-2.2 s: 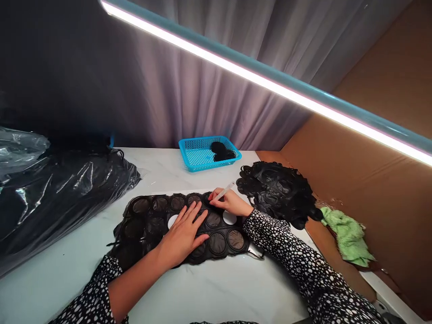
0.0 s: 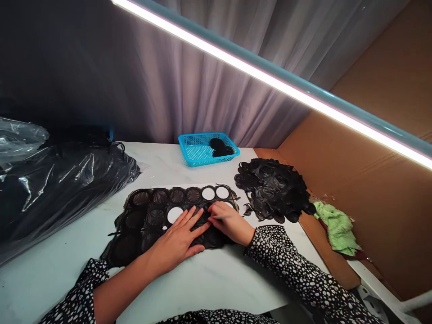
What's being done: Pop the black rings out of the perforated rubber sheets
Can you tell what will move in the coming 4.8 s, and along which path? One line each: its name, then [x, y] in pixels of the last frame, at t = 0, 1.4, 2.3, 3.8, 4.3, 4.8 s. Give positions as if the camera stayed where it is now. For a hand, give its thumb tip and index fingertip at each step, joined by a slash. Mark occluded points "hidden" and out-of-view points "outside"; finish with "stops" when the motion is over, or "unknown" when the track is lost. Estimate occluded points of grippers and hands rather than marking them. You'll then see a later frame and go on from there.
slim silver craft knife: [220, 217] [253, 226] [249, 232] [234, 231] [227, 256] [263, 197]
black rubber disc: hidden hidden hidden [214, 234] [214, 235] [246, 196]
left hand: [203, 247]/[211, 224] [219, 260]/[232, 241] [217, 258]/[232, 240] [203, 272]/[215, 247] stops
right hand: [208, 220]/[210, 223] [235, 232]/[241, 238] [232, 237]/[234, 241] [216, 240]/[220, 245] [214, 246]/[213, 250] [247, 194]/[245, 199]

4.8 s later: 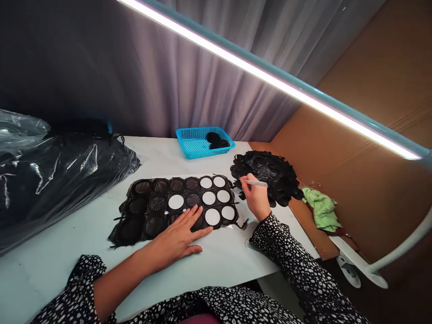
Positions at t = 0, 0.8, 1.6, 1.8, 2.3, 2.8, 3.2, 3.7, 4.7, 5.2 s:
slim silver craft knife: [255, 183] [208, 214] [224, 196] [242, 174] [205, 193] [198, 212] [237, 161] [203, 177] [203, 174] [294, 165]
black rubber disc: hidden [193, 223] [204, 207] [224, 181] hidden hidden hidden hidden hidden hidden
black rubber disc: [193, 200] [193, 200] [193, 200] [193, 200] [191, 202] [190, 202] [216, 170] hidden hidden hidden
black rubber disc: [192, 184] [192, 184] [192, 184] [192, 184] [192, 184] [192, 184] [192, 184] [188, 184] [194, 179] [277, 166]
left hand: [201, 249]/[213, 228] [183, 258]/[193, 234] [183, 257]/[193, 235] [186, 252]/[193, 230] [187, 234]/[191, 213] [186, 233]/[191, 212] [186, 231]/[191, 212] [188, 212]/[189, 194] [187, 213]/[189, 195] [219, 230]/[222, 205]
right hand: [240, 181]/[239, 186] [193, 227]/[199, 231] [210, 201]/[212, 207] [221, 178]/[224, 185] [192, 204]/[194, 206] [190, 210]/[191, 213] [218, 166]/[222, 172] [190, 187]/[192, 189] [198, 176]/[197, 180] [274, 165]/[275, 171]

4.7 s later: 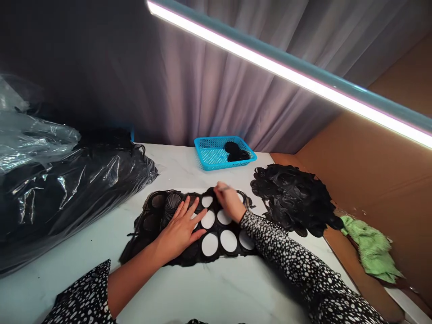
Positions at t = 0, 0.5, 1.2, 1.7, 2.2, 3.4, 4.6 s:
slim silver craft knife: [223, 188] [339, 189] [206, 190] [204, 191] [199, 218] [185, 195] [165, 196]
black rubber disc: [213, 192] [314, 187] hidden hidden hidden hidden hidden
left hand: [205, 231]/[208, 211] [241, 257]/[245, 227] [195, 229]/[195, 212] [190, 232]/[191, 212] [190, 233]/[190, 214] [177, 236]/[175, 216] [157, 236]/[156, 220]
right hand: [218, 190]/[217, 194] [310, 186]/[310, 192] [192, 205]/[195, 204] [193, 207]/[195, 205] [196, 202]/[195, 203] [174, 210]/[178, 209] [155, 212]/[157, 212]

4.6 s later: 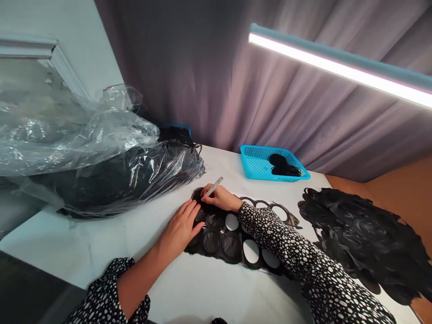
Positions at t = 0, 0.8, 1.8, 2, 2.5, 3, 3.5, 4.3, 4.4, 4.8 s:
slim silver craft knife: [213, 188] [223, 171] [209, 205] [201, 232] [248, 181] [219, 192] [233, 206] [229, 209] stops
black rubber disc: [201, 195] [217, 176] hidden hidden hidden hidden hidden hidden hidden hidden
black rubber disc: hidden hidden [196, 217] [192, 220] [229, 187] hidden hidden hidden hidden hidden
left hand: [202, 220]/[202, 206] [202, 220]/[203, 206] [194, 244]/[198, 229] [193, 245]/[197, 229] [193, 241]/[195, 225] [204, 231]/[212, 216] [206, 240]/[214, 222] [204, 246]/[214, 228] stops
right hand: [202, 199]/[204, 199] [222, 174]/[220, 177] [196, 220]/[200, 221] [195, 222]/[194, 225] [230, 186]/[233, 192] [208, 199]/[212, 202] [220, 209]/[220, 212] [213, 220]/[217, 222] stops

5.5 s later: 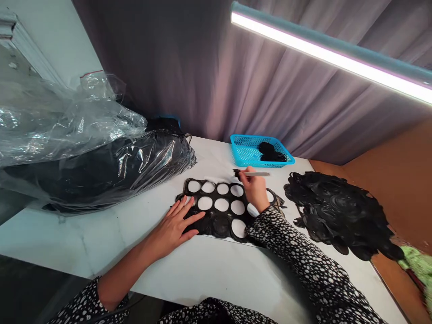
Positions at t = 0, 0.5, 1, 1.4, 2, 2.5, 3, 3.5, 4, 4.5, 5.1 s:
slim silver craft knife: [256, 175] [400, 212] [245, 219] [239, 221] [239, 196] [219, 215] [211, 263] [227, 183] [198, 213] [193, 247] [391, 197]
black rubber disc: [238, 173] [364, 207] hidden hidden hidden hidden hidden hidden hidden hidden hidden
black rubber disc: [220, 225] [220, 225] [223, 226] [221, 224] [224, 197] hidden hidden hidden hidden hidden hidden
black rubber disc: [201, 221] [201, 221] hidden hidden hidden [203, 222] [201, 221] [211, 187] hidden hidden hidden
black rubber disc: hidden [183, 219] [183, 219] [183, 219] [183, 219] [183, 219] [183, 219] [183, 219] [180, 223] [178, 223] [334, 192]
left hand: [197, 229]/[205, 212] [198, 196]/[201, 184] [214, 253]/[221, 233] [213, 257]/[222, 237] [211, 256]/[217, 233] [202, 254]/[202, 237] [195, 250]/[201, 242] [194, 252]/[200, 238] [180, 253]/[183, 235] [177, 252]/[183, 237] [176, 243]/[180, 232]
right hand: [239, 174]/[239, 179] [360, 200]/[369, 210] [228, 227]/[234, 230] [224, 232]/[228, 234] [228, 199]/[228, 201] [204, 231]/[207, 229] [202, 238]/[202, 239] [213, 188]/[213, 193] [184, 227]/[186, 228] [181, 235]/[180, 239] [334, 184]/[336, 193]

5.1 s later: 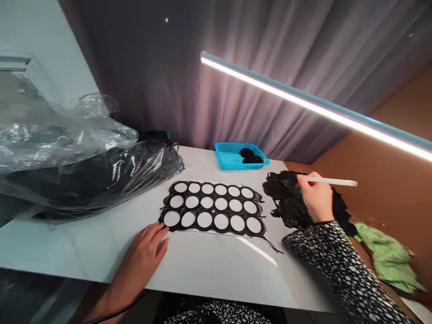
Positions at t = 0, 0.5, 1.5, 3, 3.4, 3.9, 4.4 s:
slim silver craft knife: [331, 181] [290, 212] [306, 197] [277, 182] [269, 183] [264, 187] [257, 202]
left hand: [166, 238]/[170, 229] [243, 235]/[254, 225] [244, 239]/[256, 226] [247, 213]/[250, 199] stops
right hand: [294, 176]/[297, 184] [272, 211]/[274, 216] [289, 193]/[287, 196] [265, 183]/[265, 186] [258, 182]/[260, 185] [250, 191]/[252, 194] [254, 191]/[251, 192]

